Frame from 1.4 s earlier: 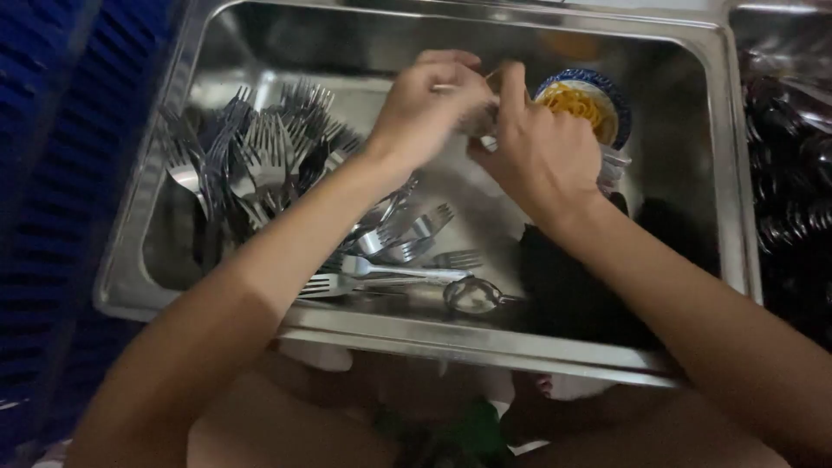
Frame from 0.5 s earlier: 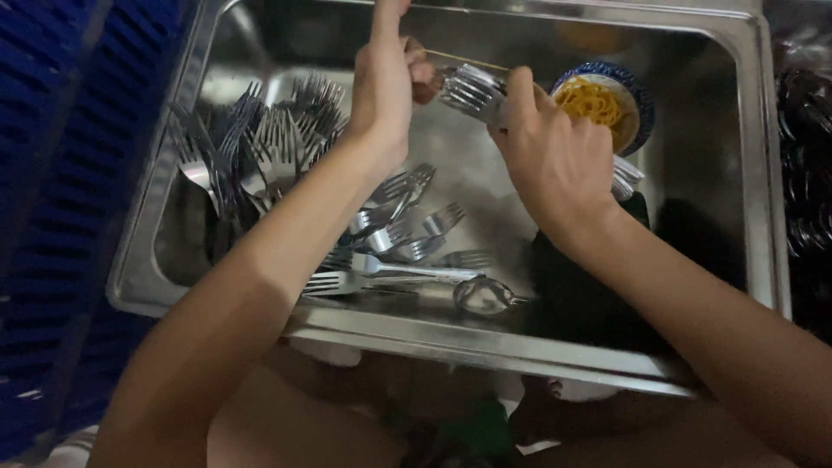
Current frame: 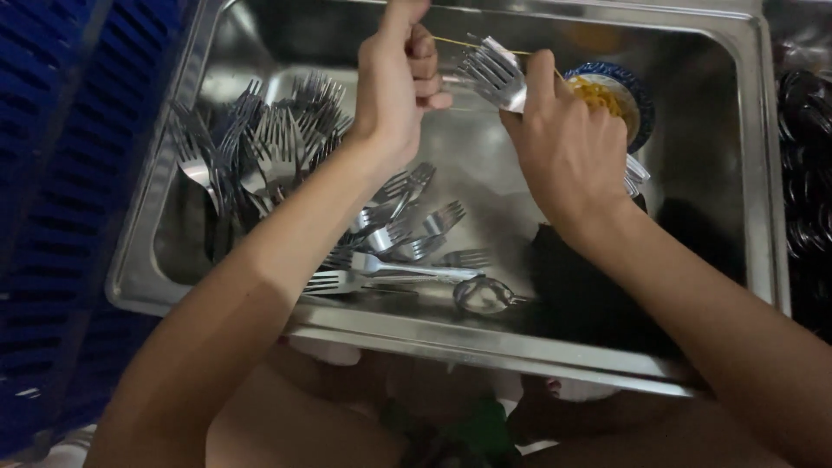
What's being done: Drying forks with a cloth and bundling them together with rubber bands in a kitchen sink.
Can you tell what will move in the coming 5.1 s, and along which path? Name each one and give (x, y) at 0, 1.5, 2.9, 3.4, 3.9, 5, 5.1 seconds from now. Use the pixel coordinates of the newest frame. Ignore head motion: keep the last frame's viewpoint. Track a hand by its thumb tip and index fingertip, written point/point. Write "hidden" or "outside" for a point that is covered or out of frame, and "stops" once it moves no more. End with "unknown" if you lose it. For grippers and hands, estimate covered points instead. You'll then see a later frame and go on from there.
bundle of steel forks: (546, 114) (531, 138) (518, 128) (556, 57) (521, 134) (530, 98) (531, 93)
yellow rubber band: (474, 47) (515, 138) (531, 140) (513, 134) (497, 129) (502, 78) (503, 66)
left hand: outside/(407, 54) (470, 58)/(523, 89) (503, 104)/(489, 120) (501, 117)/(524, 132) (464, 76)/(489, 48) (461, 77)/(476, 36) (459, 58)/(469, 17)
right hand: (508, 108)/(540, 85) (509, 172)/(549, 170) (480, 164)/(514, 71) (537, 64)/outside (516, 117)/(537, 152) (532, 93)/(536, 46) (533, 85)/(534, 42)

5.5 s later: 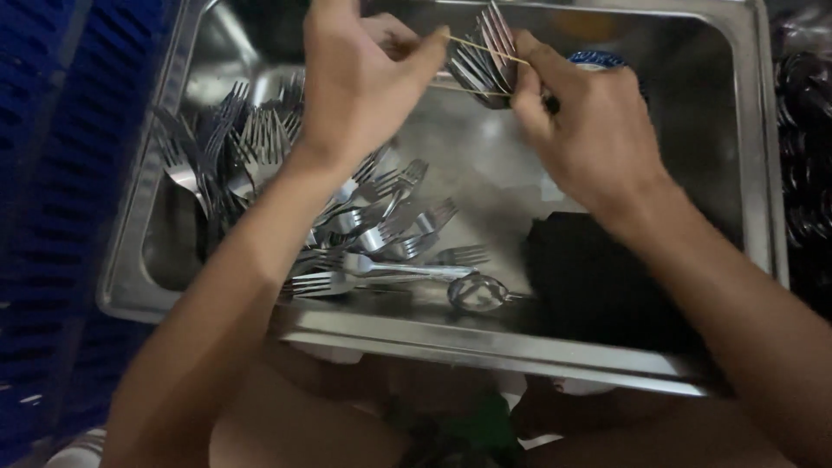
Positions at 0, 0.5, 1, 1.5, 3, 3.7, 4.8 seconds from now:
bundle of steel forks: (514, 85) (495, 120) (520, 98) (504, 124) (439, 136) (441, 68) (495, 146)
yellow rubber band: (481, 58) (477, 70) (533, 124) (515, 127) (424, 120) (423, 66) (483, 146)
left hand: (444, 31)/(404, 0) (453, 34)/outside (492, 91)/(479, 63) (520, 108)/(509, 75) outside/(383, 66) (348, 24)/(377, 48) (446, 151)/(443, 132)
right hand: (529, 78)/(509, 35) (507, 121)/(530, 147) (552, 65)/(548, 113) (520, 82)/(512, 75) (435, 169)/(474, 184) (509, 30)/(532, 58) (549, 141)/(557, 126)

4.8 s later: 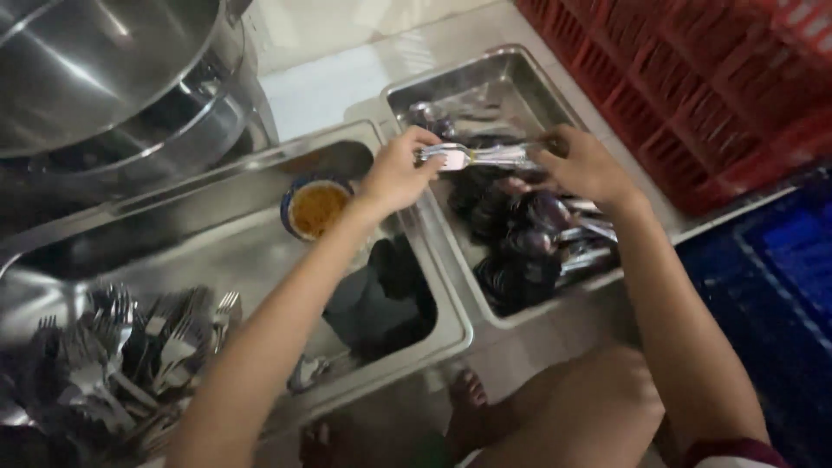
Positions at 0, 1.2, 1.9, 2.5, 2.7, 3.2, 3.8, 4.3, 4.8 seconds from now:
steel fork with patterned handle: hidden hidden hidden (420, 160) (433, 159) (428, 173) (462, 166) (455, 133) (446, 130)
left hand: (440, 161)/(437, 144) (463, 186)/(466, 183) (439, 205)/(443, 188) (444, 142)/(448, 164) (442, 146)/(471, 146) (460, 100)/(467, 121) (474, 137)/(481, 131) (461, 123)/(472, 128) (463, 105)/(461, 116)
right hand: (530, 152)/(538, 138) (523, 174)/(523, 160) (449, 238)/(442, 208) (489, 130)/(492, 125) (530, 111)/(546, 93) (559, 128)/(556, 100) (525, 109)/(537, 111) (513, 108)/(528, 131) (546, 104)/(566, 64)

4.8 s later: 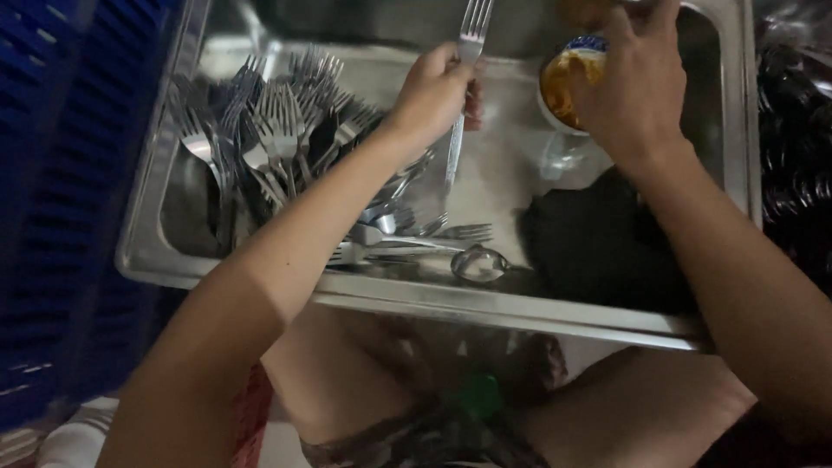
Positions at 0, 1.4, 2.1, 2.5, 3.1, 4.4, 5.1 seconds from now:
steel fork with patterned handle: (463, 88) (503, 120) (498, 125) (496, 123) (494, 122) (503, 128) (487, 103)
dark drying cloth: (588, 244) (547, 139) (545, 134) (540, 119) (540, 117) (545, 123) (518, 196)
left hand: (483, 59)/(481, 73) (502, 103)/(510, 97) (507, 97)/(509, 104) (505, 93)/(502, 104) (502, 92)/(507, 100) (514, 102)/(512, 113) (492, 77)/(490, 82)
right hand: (575, 62)/(603, 14) (520, 100)/(497, 77) (523, 74)/(512, 53) (526, 63)/(516, 32) (525, 64)/(512, 31) (551, 47)/(532, 33) (503, 179)/(483, 166)

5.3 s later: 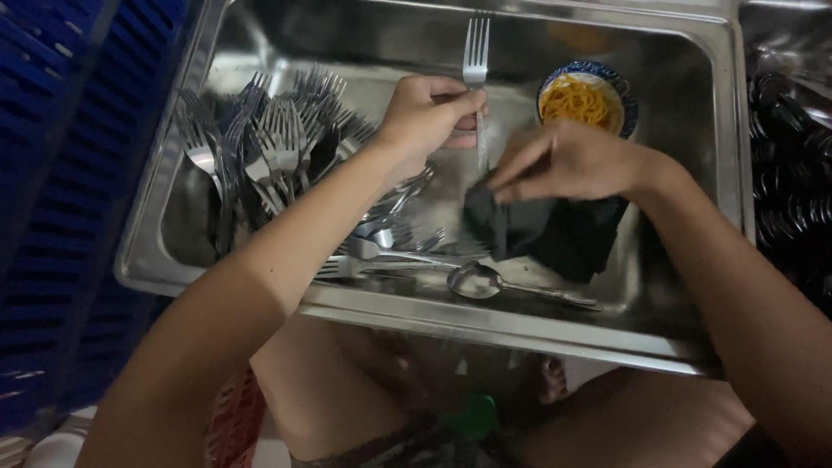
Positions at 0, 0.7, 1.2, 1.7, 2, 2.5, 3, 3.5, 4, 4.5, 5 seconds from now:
steel fork with patterned handle: (480, 120) (475, 118) (480, 120) (478, 117) (480, 118) (473, 94) (468, 105) (459, 100) (464, 114) (481, 158) (469, 149)
plain steel fork: hidden hidden hidden hidden hidden (401, 257) (401, 256) (449, 258) (541, 82) (497, 111) (478, 127)
dark drying cloth: (510, 218) (508, 208) (501, 221) (500, 196) (497, 194) (591, 265) (600, 264) stops
left hand: (487, 92)/(486, 101) (483, 91)/(478, 97) (484, 92)/(481, 92) (482, 90)/(481, 98) (484, 92)/(482, 95) (471, 59)/(473, 62) (476, 73)/(481, 78) (459, 79)/(464, 82) (460, 92)/(468, 90) (490, 136)/(483, 130) (473, 142)/(460, 125)
right hand: (508, 204)/(488, 196) (495, 158)/(487, 157) (492, 159)/(480, 184) (501, 135)/(500, 126) (506, 138)/(525, 121) (568, 218)/(588, 224) (436, 271)/(439, 251) (483, 263)/(480, 261) (537, 120)/(522, 104) (515, 114)/(491, 121) (482, 135)/(479, 132)

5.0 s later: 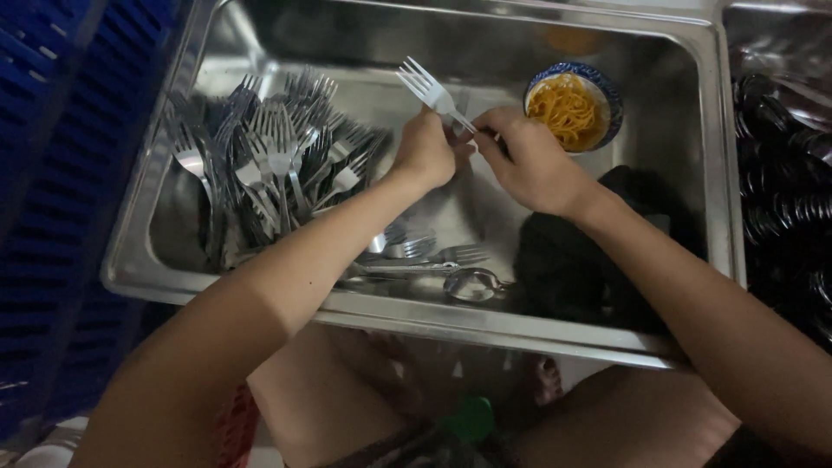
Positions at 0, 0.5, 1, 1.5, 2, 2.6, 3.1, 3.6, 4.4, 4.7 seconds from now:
steel fork with patterned handle: (462, 149) (469, 132) (482, 130) hidden hidden hidden hidden hidden hidden hidden
plain steel fork: (471, 127) (482, 113) (480, 118) (496, 144) (496, 145) (504, 139) (503, 150) (489, 142) (472, 92) (475, 103)
dark drying cloth: (585, 264) (585, 264) (579, 257) (545, 127) (527, 121) (517, 156) (530, 122) (533, 86) (519, 151) (521, 171)
left hand: (466, 142)/(453, 125) (462, 77)/(489, 95) (484, 95)/(490, 98) (507, 121)/(506, 132) (507, 116)/(510, 124) (517, 117)/(520, 126) (519, 131)/(520, 139) (500, 115)/(505, 122) (471, 66)/(478, 80) (477, 79)/(482, 86)
right hand: (474, 134)/(471, 132) (482, 134)/(476, 127) (562, 238)/(558, 217) (548, 98)/(538, 79) (541, 99)/(514, 74) (540, 107)/(522, 106) (551, 79)/(546, 97) (534, 103)/(498, 96) (524, 121)/(487, 124) (503, 152)/(485, 148)

